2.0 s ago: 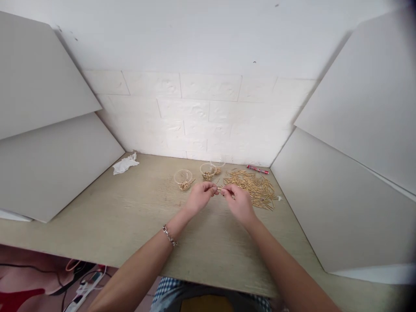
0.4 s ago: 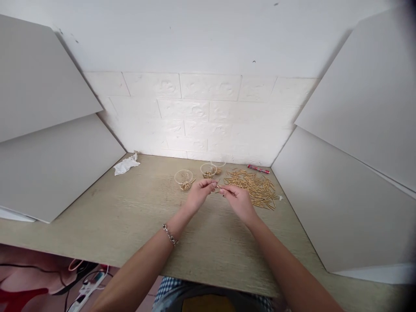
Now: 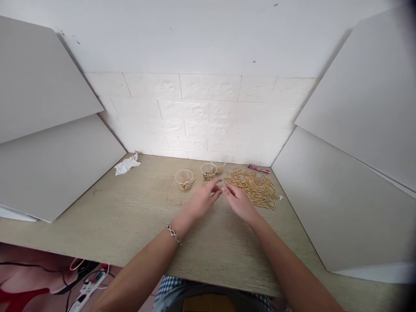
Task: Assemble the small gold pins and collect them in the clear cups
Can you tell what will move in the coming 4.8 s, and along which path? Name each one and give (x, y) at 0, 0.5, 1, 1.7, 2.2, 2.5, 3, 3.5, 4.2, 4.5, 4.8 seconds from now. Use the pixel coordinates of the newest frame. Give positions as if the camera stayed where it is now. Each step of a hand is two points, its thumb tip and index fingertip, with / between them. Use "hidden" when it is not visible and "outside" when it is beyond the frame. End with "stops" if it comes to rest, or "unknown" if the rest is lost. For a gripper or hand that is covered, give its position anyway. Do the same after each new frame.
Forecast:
left hand: (220, 191)/(222, 181) (224, 197)/(229, 187) (218, 190)/(222, 181) (213, 181)/(217, 184) (226, 195)/(226, 198) (223, 194)/(225, 197) (216, 190)/(222, 189) (221, 189)/(226, 189) (219, 186)/(221, 188) (185, 167)/(185, 168) (184, 179)/(184, 182)
right hand: (222, 188)/(227, 198) (222, 190)/(220, 199) (220, 193)/(219, 196) (226, 184)/(227, 196) (232, 182)/(232, 196) (227, 185)/(231, 197) (224, 189)/(225, 196) (227, 189)/(225, 196) (226, 189)/(224, 189) (247, 181)/(244, 182) (246, 183)/(247, 178)

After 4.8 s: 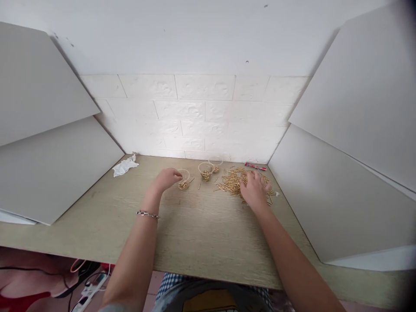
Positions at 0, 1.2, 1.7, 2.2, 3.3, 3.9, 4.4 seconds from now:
left hand: (183, 178)/(182, 181) (188, 177)/(182, 182) (183, 162)/(184, 168) (179, 158)/(181, 160) (218, 176)/(219, 177) (224, 181)/(224, 184) (224, 181)/(224, 186)
right hand: (243, 180)/(244, 176) (237, 179)/(235, 176) (215, 166)/(212, 163) (207, 176)/(205, 172) (225, 179)/(223, 178) stops

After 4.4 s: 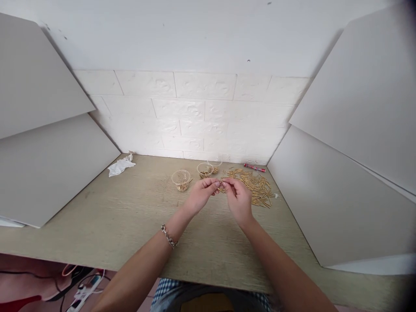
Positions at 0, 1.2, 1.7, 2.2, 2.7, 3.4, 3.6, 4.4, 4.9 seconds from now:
left hand: (223, 184)/(224, 189) (217, 185)/(222, 187) (216, 186)/(222, 188) (214, 185)/(218, 186) (214, 187)/(217, 189) (214, 187)/(218, 189) (215, 187)/(219, 190) (219, 183)/(220, 186) (218, 184)/(220, 187)

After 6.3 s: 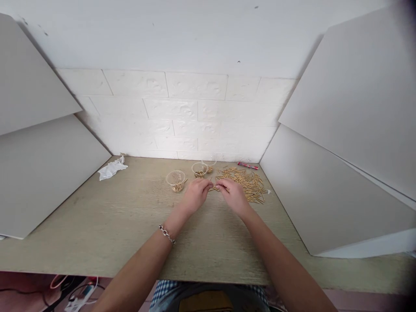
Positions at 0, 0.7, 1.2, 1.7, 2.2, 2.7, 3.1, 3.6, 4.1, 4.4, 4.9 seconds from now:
left hand: (210, 186)/(213, 188) (211, 186)/(211, 187) (210, 185)/(211, 187) (209, 186)/(212, 188) (209, 185)/(212, 188) (211, 184)/(214, 186) (212, 183)/(215, 187) (213, 185)/(216, 196) (216, 194)/(217, 199) (212, 194)/(212, 198) (206, 183)/(206, 189)
right hand: (217, 186)/(213, 187) (216, 185)/(213, 186) (217, 185)/(214, 186) (217, 185)/(213, 187) (216, 186)/(213, 187) (217, 183)/(213, 182) (212, 188)/(208, 183) (215, 187)/(216, 194) (215, 185)/(218, 193) (215, 189)/(218, 198) (213, 190)/(215, 197)

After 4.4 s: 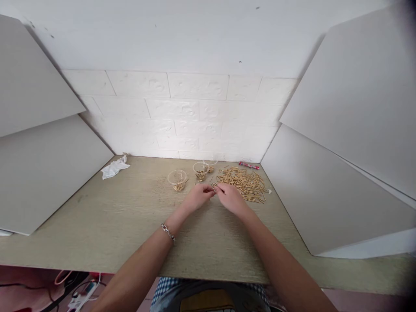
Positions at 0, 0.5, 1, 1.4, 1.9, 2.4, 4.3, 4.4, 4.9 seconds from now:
small gold pin: hidden hidden hidden hidden hidden hidden (217, 188) (217, 189) (212, 178)
left hand: (213, 193)/(213, 198) (207, 183)/(207, 188) (207, 187)/(211, 187) (215, 194)/(218, 195) (203, 186)/(210, 180) (204, 186)/(212, 183) (214, 187)/(219, 193) (216, 186)/(220, 192) (212, 179)/(214, 181)
right hand: (216, 189)/(219, 197) (214, 190)/(216, 196) (214, 192)/(215, 200) (216, 184)/(217, 194) stops

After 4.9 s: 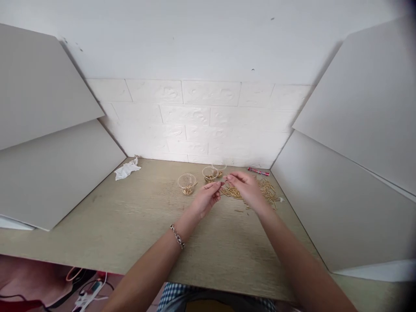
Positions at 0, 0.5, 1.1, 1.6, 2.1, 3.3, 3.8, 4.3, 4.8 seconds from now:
right hand: (227, 176)/(224, 177) (228, 188)/(224, 186) (229, 188)/(226, 188) (230, 190)/(226, 190) (229, 190)/(225, 191) (226, 192)/(226, 195) (227, 189)/(224, 192) stops

